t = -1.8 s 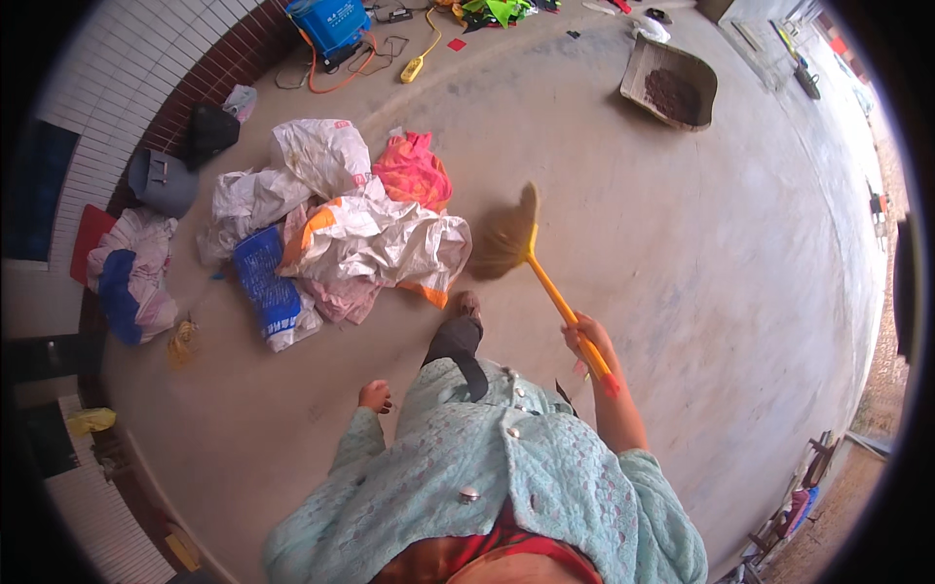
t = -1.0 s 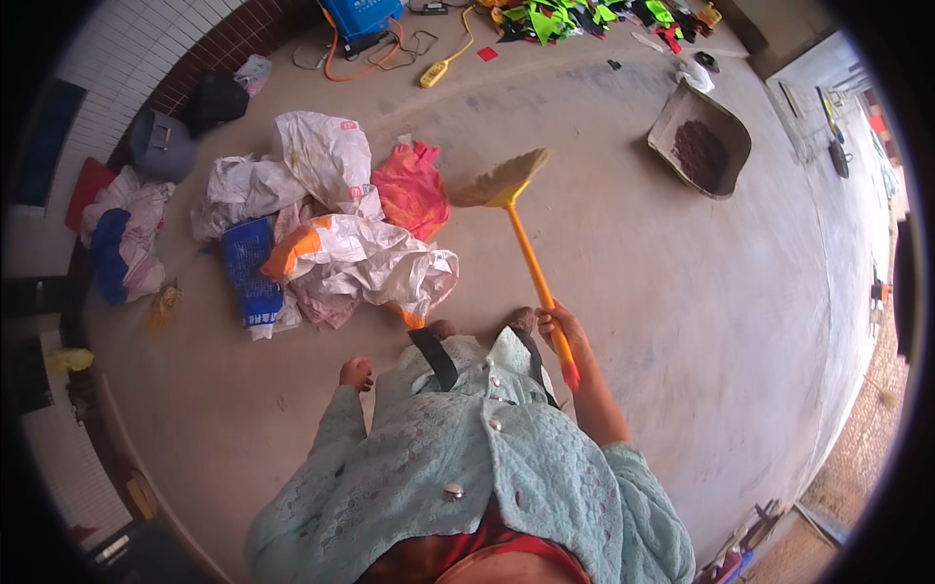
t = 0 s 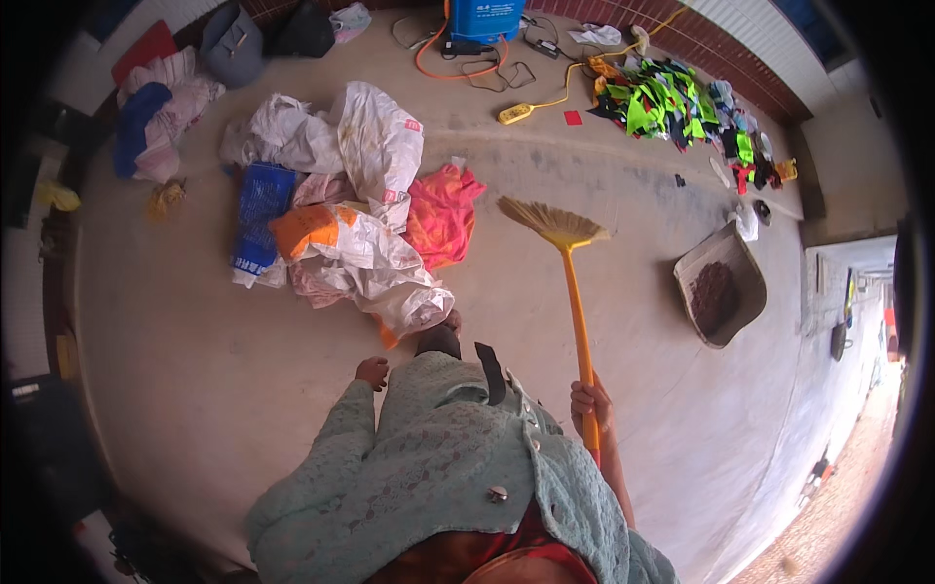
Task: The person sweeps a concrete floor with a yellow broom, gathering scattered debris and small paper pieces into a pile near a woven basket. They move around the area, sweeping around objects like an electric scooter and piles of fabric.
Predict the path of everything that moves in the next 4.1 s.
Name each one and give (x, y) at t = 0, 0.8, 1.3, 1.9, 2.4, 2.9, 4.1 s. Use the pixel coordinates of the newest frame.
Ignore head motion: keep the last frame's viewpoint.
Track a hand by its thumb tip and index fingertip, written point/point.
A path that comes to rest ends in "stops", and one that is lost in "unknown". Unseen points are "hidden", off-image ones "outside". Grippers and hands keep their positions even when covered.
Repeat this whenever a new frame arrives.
yellow broom: (576, 304) (495, 273) (501, 202) (512, 227) (531, 230) (500, 223) (600, 340)
left hand: (386, 368)/(387, 363) (375, 381)/(375, 378) (382, 409)/(380, 405) (380, 406)/(379, 402) (388, 393)/(387, 388) (377, 414)/(375, 410) (383, 341)/(384, 337)
right hand: (589, 387)/(588, 364) (548, 345)/(537, 324) (516, 255)/(514, 240) (523, 267)/(526, 262) (563, 313)/(560, 285) (513, 259)/(514, 254) (587, 385)/(591, 374)

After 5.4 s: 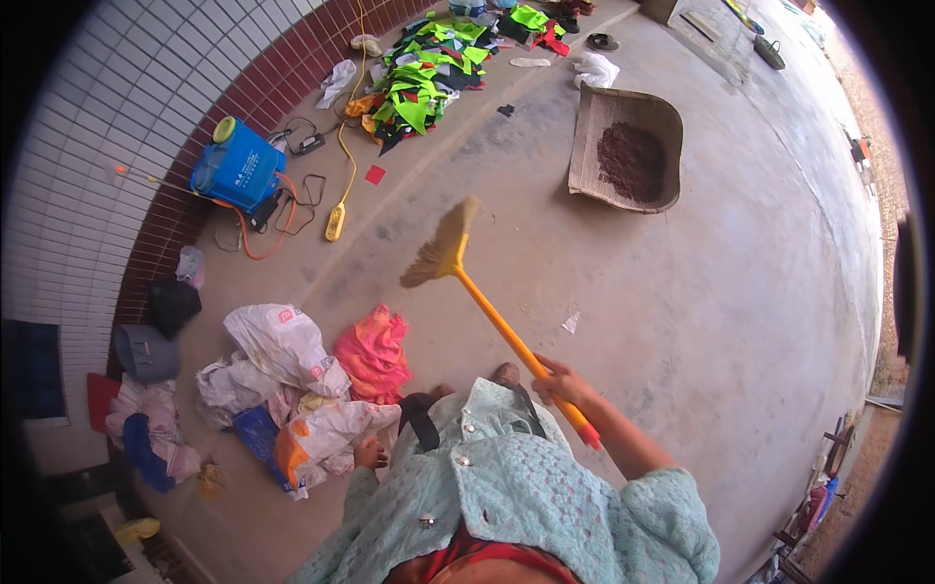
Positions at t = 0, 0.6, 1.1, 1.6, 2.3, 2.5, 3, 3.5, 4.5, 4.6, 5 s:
yellow broom: (491, 312) (513, 277) (514, 213) (532, 136) (549, 226) (548, 210) (542, 215) (619, 269) (611, 281) (616, 285) (535, 290)
left hand: (378, 443)/(378, 437) (380, 375)/(384, 373) (363, 333)/(366, 331) (370, 362)/(374, 364) (372, 317)/(374, 317) (369, 302)/(372, 302) (368, 256)/(372, 256) (369, 238)/(373, 237) (378, 237)/(382, 236) (385, 234)/(388, 233) (389, 229)/(392, 230)
right hand: (536, 385)/(531, 355) (539, 325)/(537, 314) (538, 280)/(541, 263) (538, 166)/(537, 163) (554, 280)/(546, 280) (562, 247)/(549, 243) (563, 246)/(552, 240) (602, 283)/(612, 279) (584, 310)/(600, 306) (580, 322)/(603, 317) (521, 345)/(537, 336)

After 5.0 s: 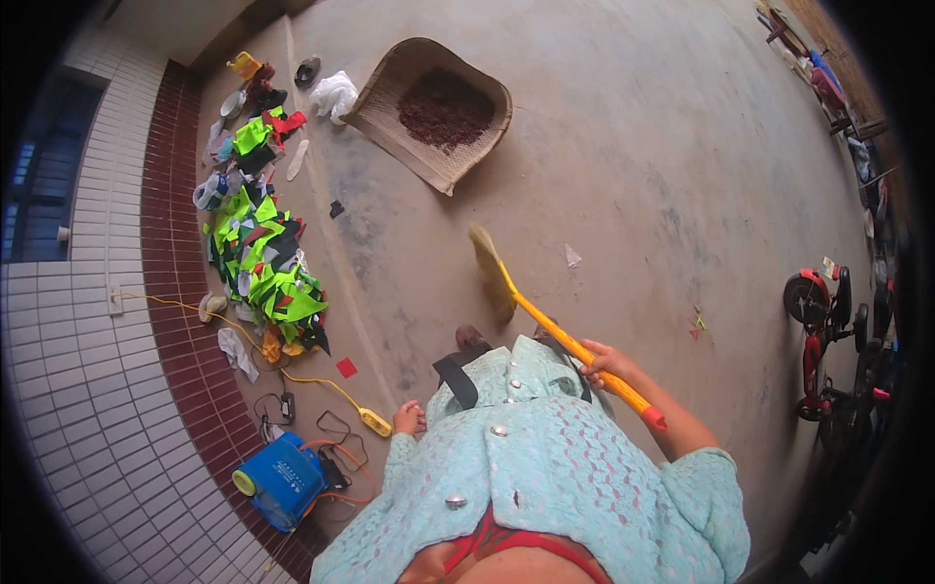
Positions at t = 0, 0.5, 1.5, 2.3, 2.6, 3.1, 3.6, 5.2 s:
yellow broom: (546, 323) (601, 258) (602, 204) (622, 324) (615, 216) (697, 281) (687, 314) (726, 232)
left hand: (416, 406)/(416, 401) (412, 413)/(412, 408) (414, 416)/(413, 410) (418, 399)/(419, 394) (413, 416)/(414, 412) (433, 372)/(433, 368) (442, 352)/(440, 346) (870, 291)/(879, 294)
right hand: (591, 370)/(586, 339) (616, 317)/(619, 285) (607, 236)/(610, 226) (620, 328)/(623, 332) (619, 225)/(618, 226) (701, 343)/(698, 329) (687, 334)/(689, 338) (725, 257)/(724, 250)

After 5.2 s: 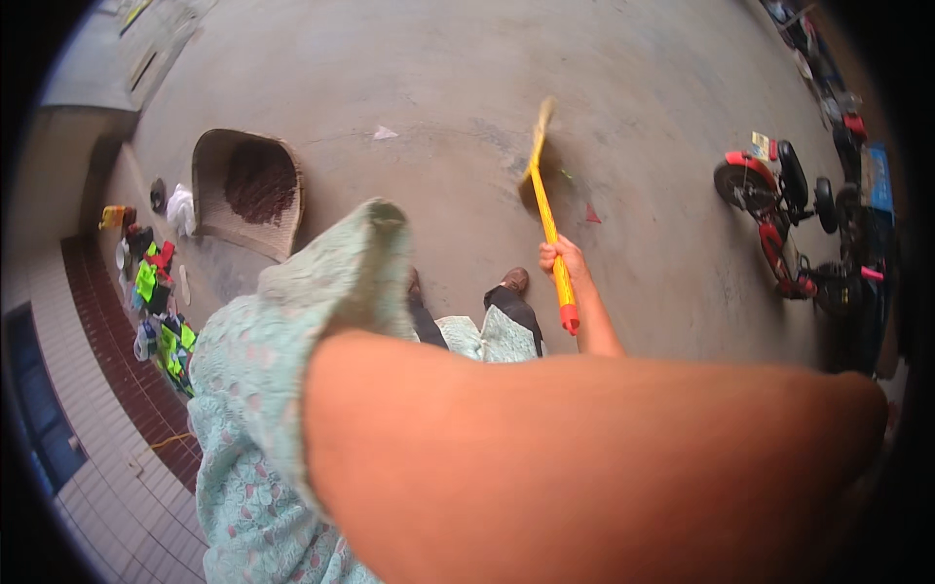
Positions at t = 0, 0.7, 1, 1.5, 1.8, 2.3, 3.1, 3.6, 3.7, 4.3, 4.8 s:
yellow broom: (545, 210) (626, 235) (607, 303) (525, 205) (601, 229) (652, 318) (641, 182) (589, 161) (586, 137) (716, 233) (666, 153)
red triangular scrap: (592, 215) (530, 117) stops
neon green scrap: hidden (536, 110) (512, 91) (485, 72) stops
left hand: (662, 503)/(695, 511) (684, 556)/(709, 560) (668, 543)/(692, 544) (462, 254)/(502, 246) (373, 263)/(372, 253) (357, 298)/(360, 292) (369, 320)/(368, 314) (422, 235)/(422, 234) (427, 214)/(428, 214) (453, 157)/(451, 159) (472, 170)/(469, 172)
right hand: (551, 246)/(550, 235) (624, 349)/(630, 316) (605, 338)/(605, 331) (544, 255)/(538, 233) (601, 345)/(610, 303) (640, 338)/(642, 338) (638, 262)/(641, 227) (601, 213)/(596, 193) (602, 191)/(598, 172) (710, 282)/(714, 272) (661, 183)/(661, 174)

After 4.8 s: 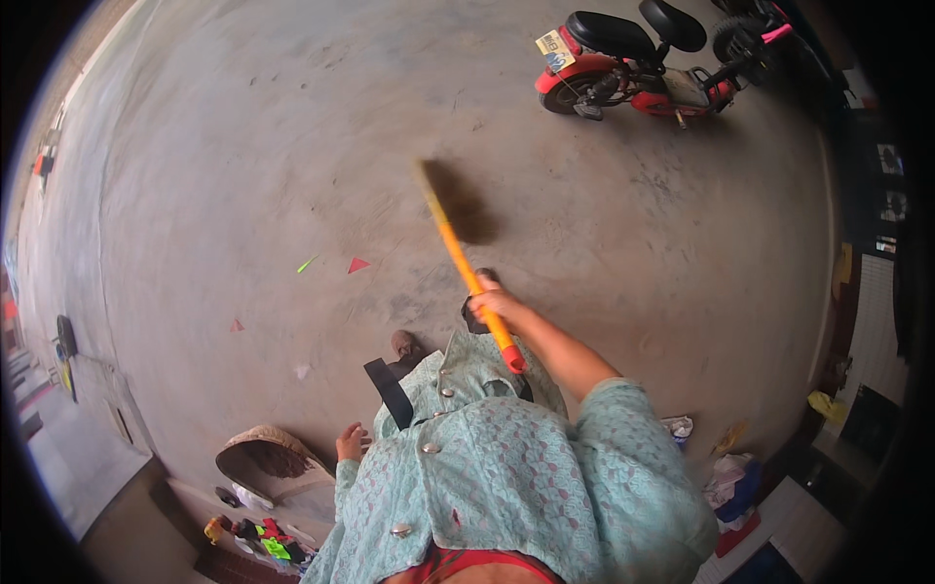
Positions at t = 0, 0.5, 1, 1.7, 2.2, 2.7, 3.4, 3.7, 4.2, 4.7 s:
yellow broom: (459, 258) (498, 246) (634, 245) (452, 148) (458, 108) (581, 145) (386, 58) (366, 57) (368, 135) (315, 89)
left hand: (358, 427)/(360, 421) (347, 379)/(349, 373) (348, 365)/(349, 358) (397, 249)/(410, 247) (450, 142)/(468, 152) (452, 106)/(468, 117) (414, 108)/(422, 115) (410, 151)/(410, 147) (367, 233)/(369, 251) (342, 179)/(349, 199)
right hand: (476, 304)/(473, 282) (539, 344)/(542, 298) (611, 270)/(614, 272) (456, 191)/(458, 181) (457, 148)/(462, 137) (557, 159)/(563, 163) (394, 112)/(396, 97) (400, 116)/(410, 96) (552, 145)/(560, 144) (584, 144)/(589, 144)

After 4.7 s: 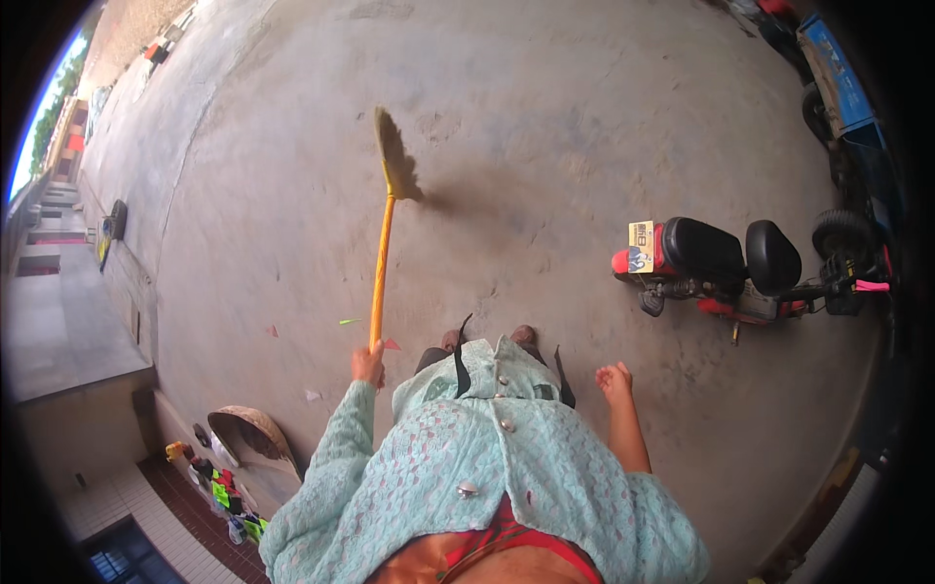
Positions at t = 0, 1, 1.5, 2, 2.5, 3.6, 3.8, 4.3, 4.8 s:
yellow broom: (386, 237) (383, 180) (509, 171) (411, 146) (485, 81) (427, 64) (459, 30) (584, 15) (496, 8)
left hand: (381, 344)/(381, 361) (367, 276)/(367, 291) (408, 249)/(405, 261) (369, 226)/(364, 241) (427, 177)/(425, 190) (420, 132)/(418, 143) (448, 94)/(446, 103) (548, 42)/(544, 48) (499, 42)/(499, 47)
right hand: (608, 368)/(617, 361) (636, 288)/(644, 280) (603, 308)/(608, 306) (621, 278)/(626, 278) (622, 264)/(626, 263) (654, 146)/(656, 149) (662, 144)/(664, 150) (674, 137)/(673, 143) (675, 66)/(675, 73)

